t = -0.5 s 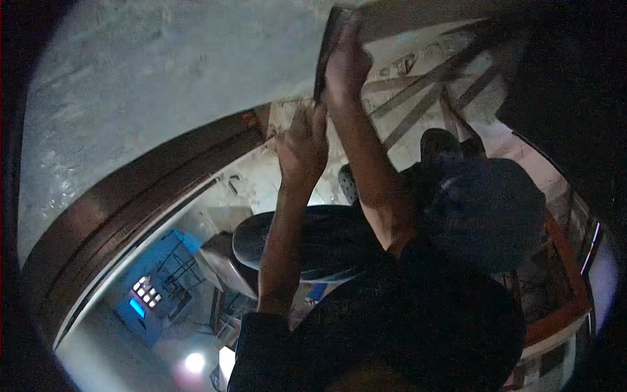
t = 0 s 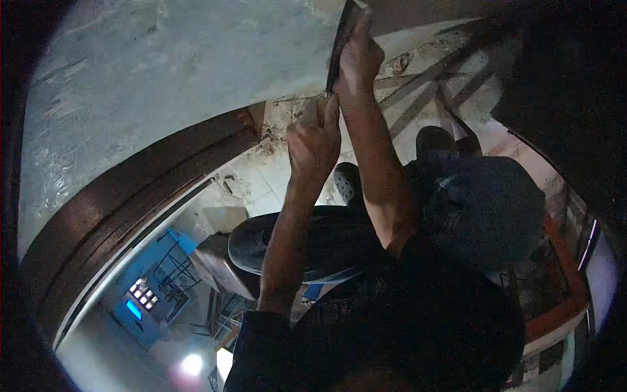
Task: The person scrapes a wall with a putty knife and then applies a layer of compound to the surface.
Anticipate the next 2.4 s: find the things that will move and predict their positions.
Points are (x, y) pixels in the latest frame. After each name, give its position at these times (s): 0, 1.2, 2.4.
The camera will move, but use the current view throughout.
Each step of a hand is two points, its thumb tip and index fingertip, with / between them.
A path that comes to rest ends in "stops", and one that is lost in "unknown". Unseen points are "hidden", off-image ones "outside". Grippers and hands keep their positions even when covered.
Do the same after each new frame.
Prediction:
metal plastering trowel: (340, 45) (324, 66) (334, 63)
left hand: (326, 117)/(325, 101) (332, 125)/(325, 114) (333, 121)/(327, 107)
right hand: (363, 23)/(339, 46) (354, 33)/(333, 65) (358, 34)/(338, 62)

